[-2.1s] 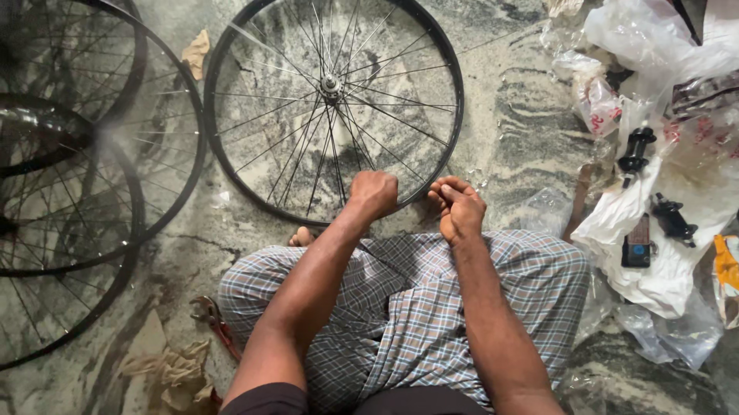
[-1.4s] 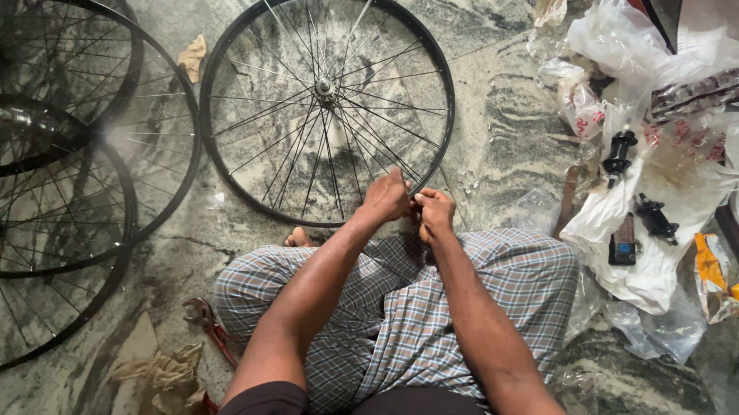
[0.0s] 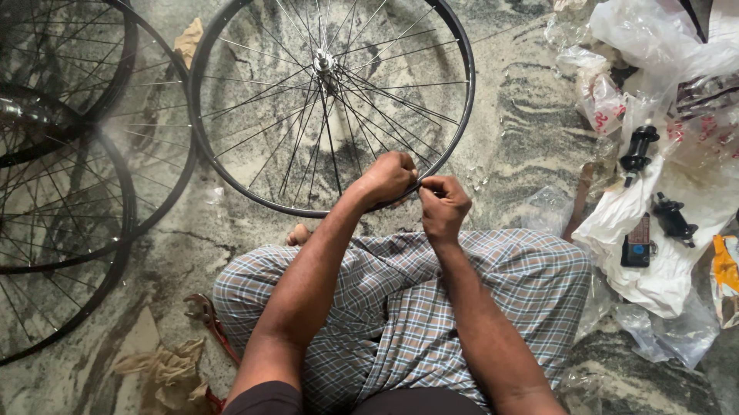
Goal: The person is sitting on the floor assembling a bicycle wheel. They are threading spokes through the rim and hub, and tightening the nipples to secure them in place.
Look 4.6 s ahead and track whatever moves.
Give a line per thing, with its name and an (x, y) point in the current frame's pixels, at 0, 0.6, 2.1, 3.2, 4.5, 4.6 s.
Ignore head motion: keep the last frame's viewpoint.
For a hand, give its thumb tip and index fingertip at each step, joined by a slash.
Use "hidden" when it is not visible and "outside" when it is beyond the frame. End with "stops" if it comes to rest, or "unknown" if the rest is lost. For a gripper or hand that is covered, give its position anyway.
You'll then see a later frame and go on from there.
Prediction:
left hand: (416, 173)/(413, 177) (414, 176)/(411, 181) (421, 174)/(416, 179) (418, 173)/(406, 183) (372, 207)/(363, 217) (380, 201)/(370, 205)
right hand: (423, 186)/(425, 184) (418, 187)/(425, 185) (422, 185)/(421, 186) (422, 187)/(422, 185) (424, 158)/(435, 150) (397, 148)/(411, 127)

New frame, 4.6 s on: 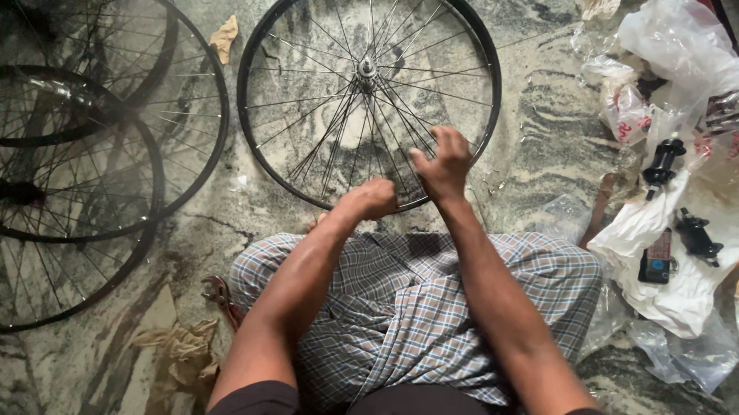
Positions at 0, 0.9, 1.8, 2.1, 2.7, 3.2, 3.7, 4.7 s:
black bicycle wheel with silver hub: (368, 86) (376, 87) (362, 82) (364, 81) (359, 83) (363, 84) (355, 74) (360, 72)
left hand: (396, 203)/(387, 207) (384, 204)/(385, 202) (388, 127)/(382, 128) (384, 129)/(386, 135) (388, 130)/(389, 139) (383, 133)/(392, 137) (398, 175)/(394, 168) (406, 185)/(397, 175)
right hand: (418, 151)/(434, 132) (428, 157)/(428, 151) (405, 148)/(399, 154) (391, 159)/(391, 161) (397, 154)/(398, 157) (483, 122)/(482, 114) (465, 181)/(507, 175) (502, 87)/(541, 71)

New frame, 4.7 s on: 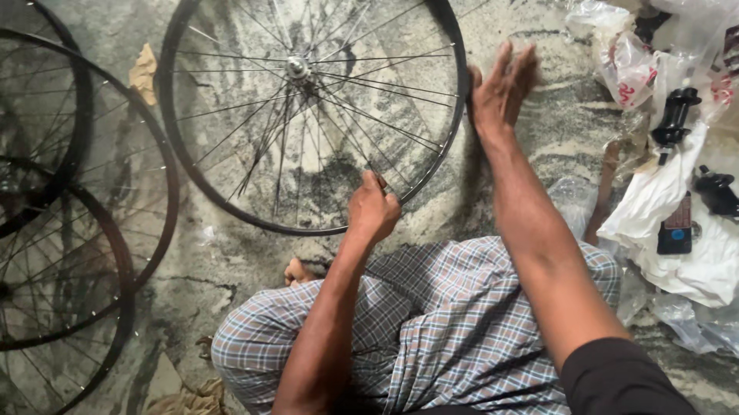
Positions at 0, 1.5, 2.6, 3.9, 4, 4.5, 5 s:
black bicycle wheel with silver hub: (311, 85) (336, 85) (325, 89) stops
left hand: (387, 196)/(377, 186) (409, 183)/(393, 181) (412, 181)/(399, 174) (411, 177)/(397, 175) (411, 177)/(397, 174) (409, 181)/(393, 176) (426, 192)/(417, 198)
right hand: (472, 63)/(512, 36) (490, 97)/(491, 78) (545, 115)/(542, 114) (412, 203)/(419, 201) (412, 203)/(420, 201) (416, 200)/(423, 196) (422, 202)/(424, 201)

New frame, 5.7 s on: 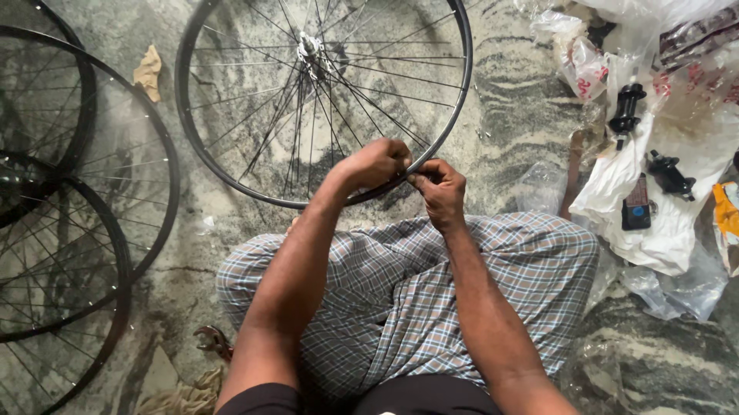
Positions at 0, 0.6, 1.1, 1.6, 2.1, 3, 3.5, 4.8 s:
black bicycle wheel with silver hub: (323, 67) (323, 71) (322, 67) (321, 74) (337, 78) (340, 82) (328, 83) (328, 83)
left hand: (410, 160)/(409, 173) (410, 164)/(406, 171) (400, 139)/(404, 147) (411, 157)/(399, 173) (387, 188)/(389, 196) (402, 186)/(398, 187) (407, 175)/(406, 172) (414, 174)/(412, 185)
right hand: (413, 177)/(415, 173) (412, 178)/(416, 175) (415, 173)/(416, 170) (414, 177)/(416, 176) (456, 169)/(455, 164) (451, 174)/(449, 168) (414, 196)/(419, 189) (419, 189)/(425, 187)

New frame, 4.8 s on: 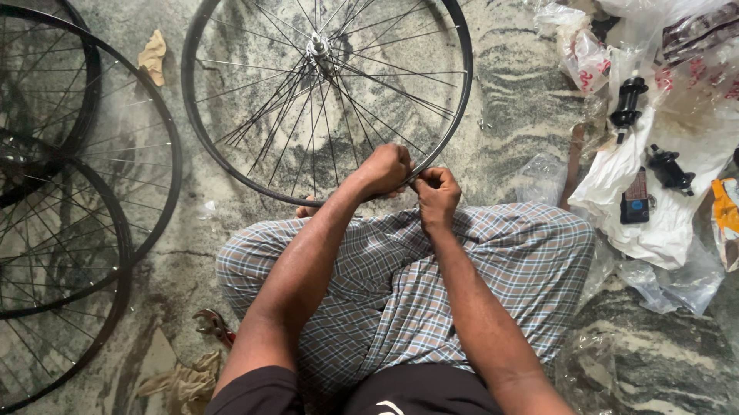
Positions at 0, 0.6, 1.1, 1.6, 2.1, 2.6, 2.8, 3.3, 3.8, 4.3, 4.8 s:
left hand: (410, 162)/(408, 174) (419, 160)/(408, 168) (422, 162)/(416, 170) (414, 154)/(404, 166) (414, 168)/(413, 170) (411, 153)/(397, 166) (415, 167)/(408, 172) (410, 159)/(397, 174) (414, 157)/(402, 168) (381, 186)/(375, 189) (362, 120)/(347, 114)
right hand: (415, 178)/(421, 176) (414, 174)/(419, 174) (413, 175)/(417, 172) (415, 177)/(416, 172) (416, 175)/(417, 171) (415, 174)/(416, 170) (414, 175)/(415, 172) (414, 175)/(415, 172) (416, 176)/(416, 175) (422, 176)/(424, 174) (418, 144)/(420, 144)

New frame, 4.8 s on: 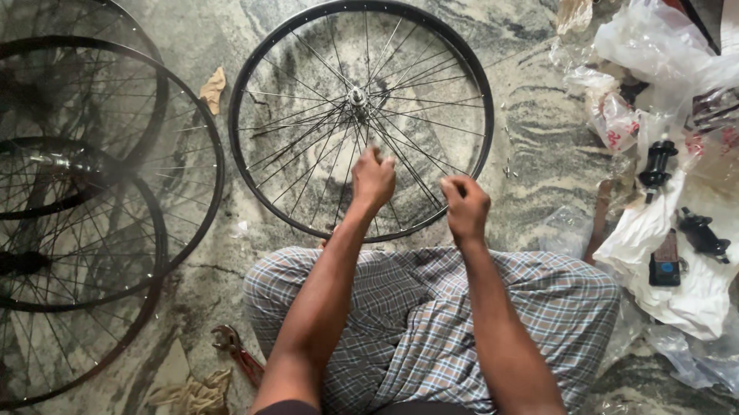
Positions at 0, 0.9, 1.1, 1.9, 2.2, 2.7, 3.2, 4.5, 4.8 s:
left hand: (391, 157)/(377, 149) (400, 155)/(396, 148) (397, 149)/(400, 151) (377, 147)/(380, 148) (383, 145)/(383, 146) (399, 156)/(398, 145) (422, 215)/(411, 209) (441, 195)/(433, 201) (441, 194)/(432, 198)
right hand: (443, 183)/(445, 183) (424, 186)/(427, 192) (419, 192)/(420, 189) (376, 98)/(377, 104) (437, 104)/(437, 110) (441, 216)/(441, 210) (462, 213)/(459, 205) (440, 219)/(444, 217) (444, 218)/(451, 214)

